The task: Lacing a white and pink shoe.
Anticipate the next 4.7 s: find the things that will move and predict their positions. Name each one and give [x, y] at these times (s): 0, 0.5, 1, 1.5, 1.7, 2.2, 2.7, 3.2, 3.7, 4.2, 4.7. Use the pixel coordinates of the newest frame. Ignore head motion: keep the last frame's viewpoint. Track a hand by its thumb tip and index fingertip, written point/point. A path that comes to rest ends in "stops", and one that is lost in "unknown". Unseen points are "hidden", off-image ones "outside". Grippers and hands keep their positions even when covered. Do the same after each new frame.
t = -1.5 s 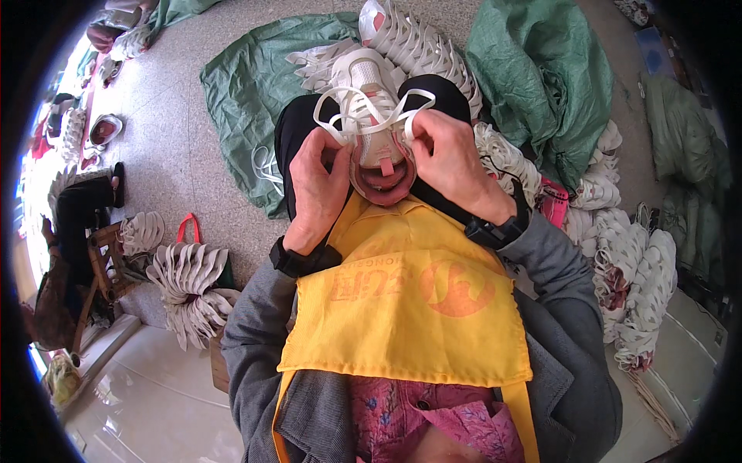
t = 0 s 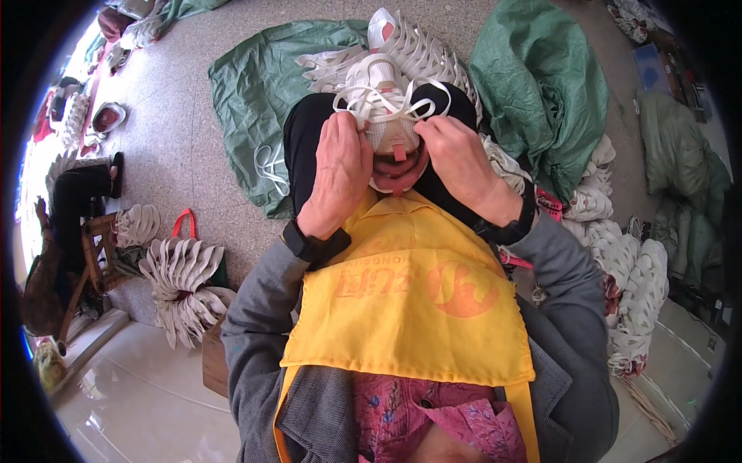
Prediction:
white and pink shoe upper stack: [387, 127] [387, 124] [378, 113] [384, 126] [386, 126] [386, 126] [384, 126] [382, 125] [384, 122] [371, 126] [379, 127]
white shoelace: [387, 111] [385, 112] [370, 103] [385, 115] [387, 116] [389, 116] [385, 123] [378, 120] [357, 111] [326, 104] [350, 101]
left hand: [360, 139]/[356, 129] [359, 138]/[351, 135] [355, 137]/[348, 134] [364, 137]/[352, 135] [365, 135]/[352, 135] [359, 119]/[348, 127] [330, 128]/[327, 135] [375, 181]/[369, 172] [377, 190]/[379, 166] [352, 190]/[343, 158] [364, 161]/[357, 136]
right hand: [429, 141]/[425, 134] [388, 190]/[394, 185] [369, 135]/[373, 129] [441, 187]/[447, 189] [427, 190]/[434, 187] [438, 113]/[439, 109] [440, 135]/[446, 128] [418, 140]/[428, 132] [423, 115]/[428, 102] [426, 147]/[426, 135] [428, 136]/[427, 132]

